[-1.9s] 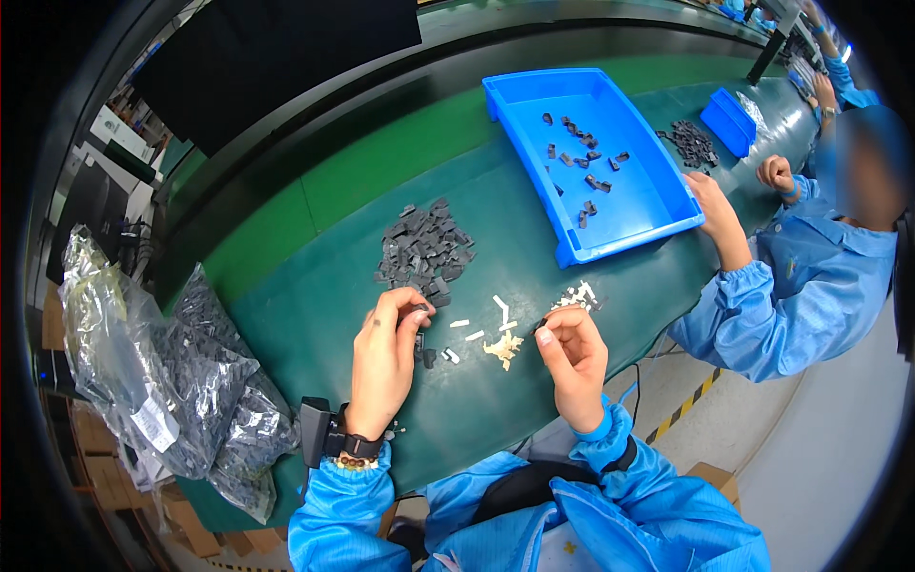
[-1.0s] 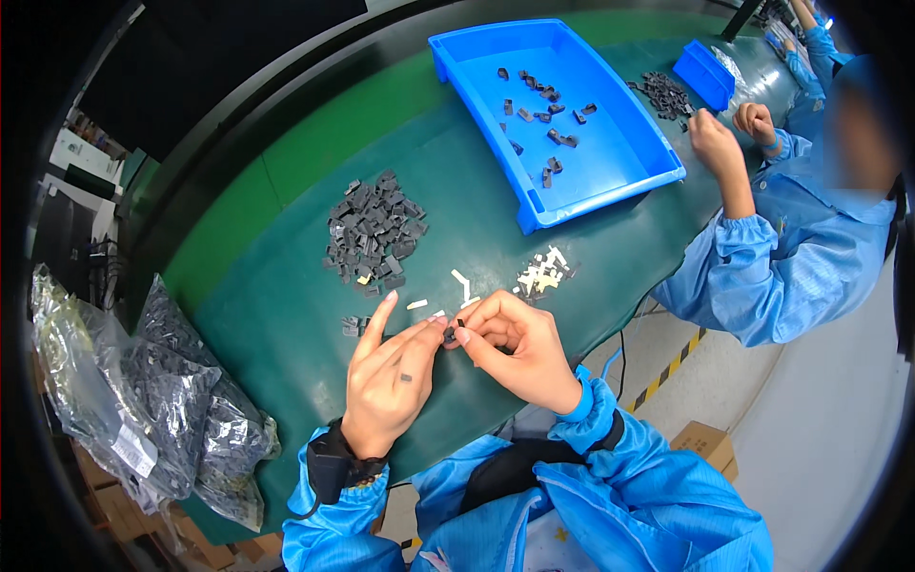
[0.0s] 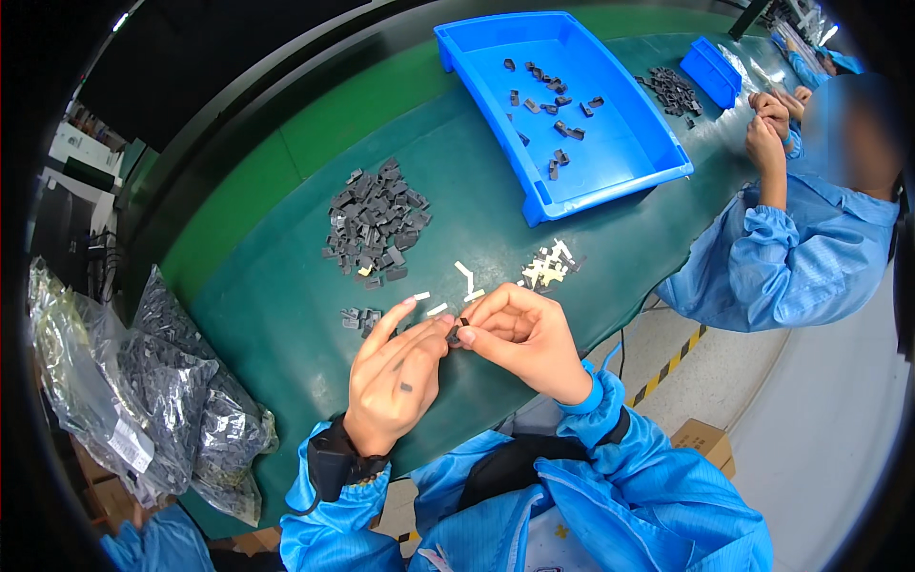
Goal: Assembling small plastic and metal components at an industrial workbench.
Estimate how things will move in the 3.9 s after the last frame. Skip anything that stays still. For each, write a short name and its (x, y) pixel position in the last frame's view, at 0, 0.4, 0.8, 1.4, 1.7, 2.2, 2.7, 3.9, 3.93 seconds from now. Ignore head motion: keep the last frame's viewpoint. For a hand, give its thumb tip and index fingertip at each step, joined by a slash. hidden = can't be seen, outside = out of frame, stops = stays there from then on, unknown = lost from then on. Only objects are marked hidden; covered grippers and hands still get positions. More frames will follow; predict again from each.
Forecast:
small black plastic part: (453, 336) (474, 366) (477, 368) (469, 358) (473, 358) (464, 338) (459, 335) hidden hidden
thin black adhesive strip: (463, 322) (481, 353) (485, 361) (479, 351) hidden hidden hidden hidden hidden
left hand: (433, 336)/(440, 337) (450, 365)/(447, 375) (460, 360)/(443, 373) (450, 351)/(434, 361) (460, 351)/(466, 339) (436, 334)/(454, 323) (439, 333)/(450, 326) (428, 341)/(444, 324) (425, 340)/(440, 322)
right hand: (465, 335)/(472, 322) (482, 360)/(480, 306) (495, 365)/(501, 340) (483, 358)/(473, 339) (484, 353)/(479, 341) (478, 335)/(474, 329) (482, 319)/(470, 301) (482, 341)/(481, 340) (484, 342)/(484, 342)

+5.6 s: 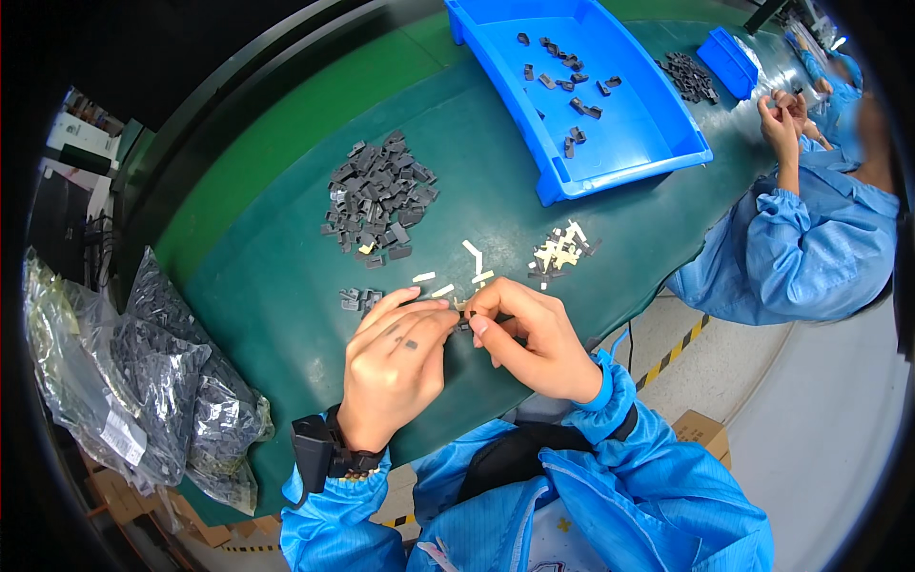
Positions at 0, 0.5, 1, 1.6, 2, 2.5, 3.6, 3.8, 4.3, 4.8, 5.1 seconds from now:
small black plastic part: (463, 325) hidden hidden (459, 324) (457, 335) (471, 355) (476, 329) (519, 292) hidden hidden hidden
thin black adhesive strip: (470, 315) (472, 312) (471, 312) (469, 316) (475, 328) (482, 344) hidden hidden hidden hidden hidden
right hand: (475, 326)/(475, 320) (476, 319)/(477, 320) (475, 320)/(475, 319) (470, 326)/(473, 321) (468, 343)/(474, 323) (492, 354)/(510, 307) (483, 332)/(482, 315) (520, 293)/(518, 281) (593, 222)/(592, 209) (555, 261)/(554, 250) (550, 265)/(554, 251)

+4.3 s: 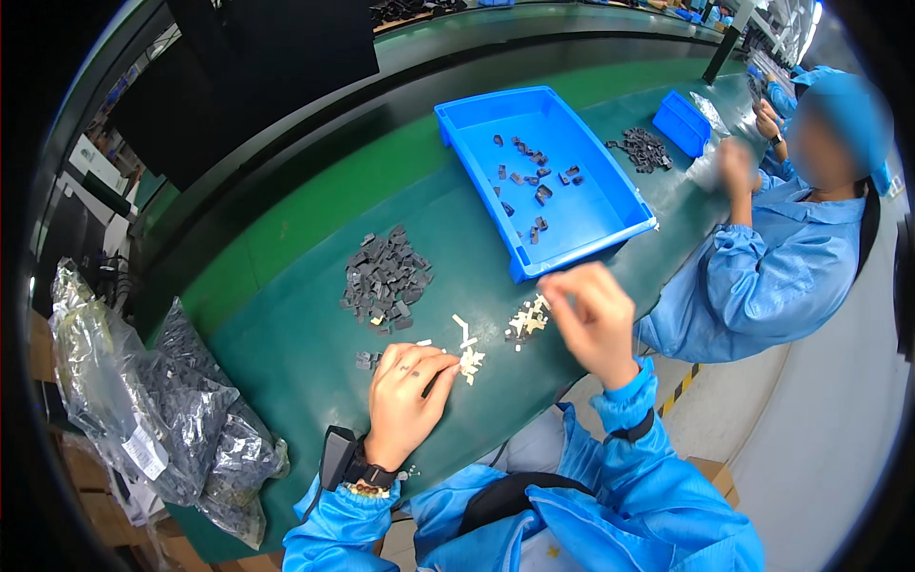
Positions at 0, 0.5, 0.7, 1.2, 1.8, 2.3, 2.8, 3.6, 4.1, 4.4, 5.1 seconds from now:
right hand: (555, 292)/(552, 282) (528, 326)/(528, 318) (526, 330)/(528, 319) (547, 323)/(551, 317) (542, 327)/(548, 327) (546, 328)/(548, 322) (470, 364)/(470, 356) (465, 364)/(465, 354) (461, 370)/(457, 355) (462, 373)/(461, 358) (472, 363)/(472, 358)

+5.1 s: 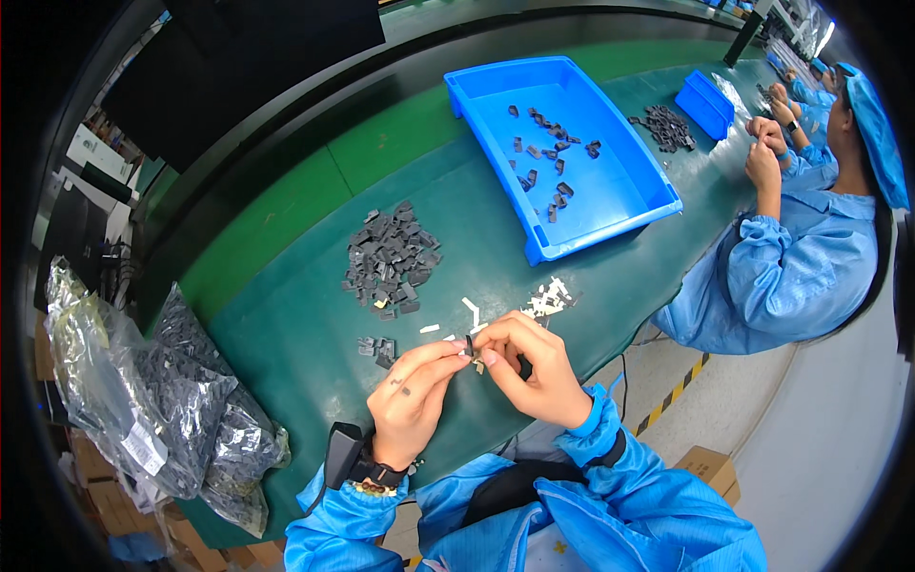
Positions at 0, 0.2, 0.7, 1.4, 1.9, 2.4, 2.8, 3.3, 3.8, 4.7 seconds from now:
thin black adhesive strip: (469, 346) (475, 349) (475, 374) (484, 387) (482, 389) (483, 388) (494, 360) (510, 329) (503, 334) (500, 333)
left hand: (452, 365)/(461, 354) (455, 370)/(466, 358) (468, 379)/(463, 367) (482, 391)/(471, 380) (477, 390)/(467, 382) (479, 390)/(467, 381) (479, 392)/(467, 382) (396, 349)/(390, 342) (389, 353)/(380, 352) (394, 339)/(383, 318)
right hand: (482, 352)/(482, 347) (482, 356)/(482, 350) (485, 374)/(480, 361) (487, 382)/(483, 372) (487, 386)/(481, 375) (490, 383)/(483, 374) (500, 359)/(502, 352) (507, 340)/(511, 335) (502, 343)/(504, 338) (500, 343)/(502, 337)

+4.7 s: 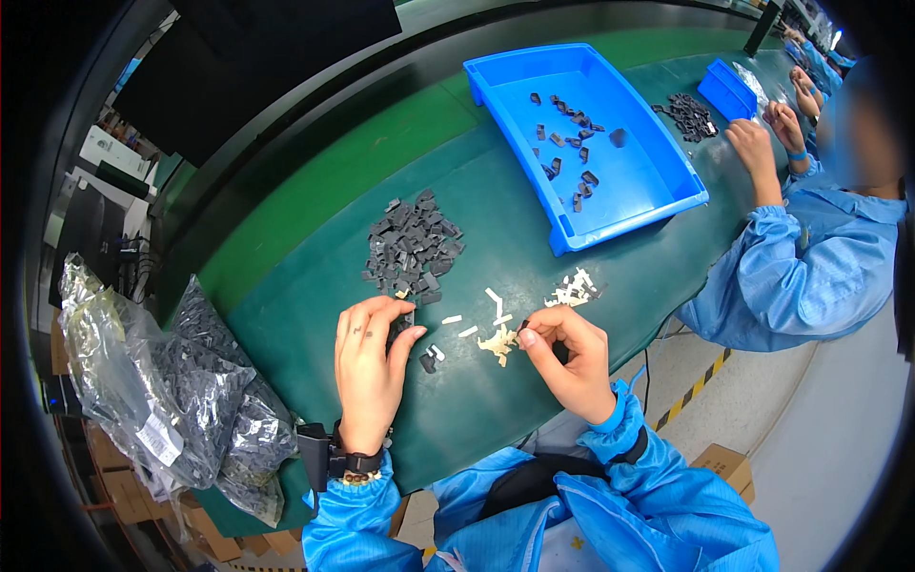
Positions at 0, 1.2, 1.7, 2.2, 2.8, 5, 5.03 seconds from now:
small black plastic part: (406, 320) (481, 355) (480, 356) (480, 357) (478, 357) (578, 281) (600, 257)
thin black adhesive strip: (523, 325) (488, 347) (486, 348) (487, 349) (485, 348) hidden hidden
left hand: (416, 329)/(404, 308) (462, 360)/(453, 333) (464, 359)/(450, 325) (464, 359)/(448, 323) (464, 358)/(454, 328) (493, 378)/(446, 339) (494, 379)/(449, 337)
right hand: (523, 334)/(525, 329) (491, 358)/(493, 354) (489, 357)/(491, 356) (491, 357)/(493, 356) (490, 359)/(492, 356) (568, 303)/(570, 280) (596, 267)/(602, 243)

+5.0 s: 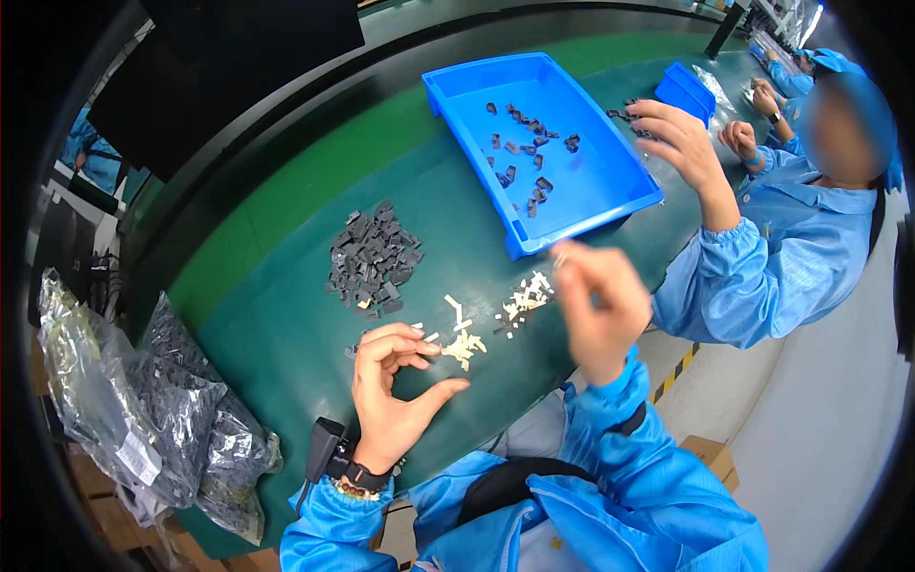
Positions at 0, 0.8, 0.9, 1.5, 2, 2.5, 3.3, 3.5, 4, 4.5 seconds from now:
left hand: (460, 383)/(413, 343) (461, 375)/(441, 349) (460, 376)/(443, 349) (465, 375)/(449, 352) (466, 376)/(454, 353) (462, 374)/(455, 353) (447, 366)/(450, 357) (443, 365)/(447, 356) (441, 363)/(444, 354) (444, 367)/(447, 363)
right hand: (554, 268)/(558, 245) (522, 316)/(523, 303) (520, 317)/(525, 304) (536, 307)/(531, 294) (545, 293)/(538, 274) (549, 289)/(546, 272) (466, 385)/(459, 376) (464, 370)/(469, 362) stops

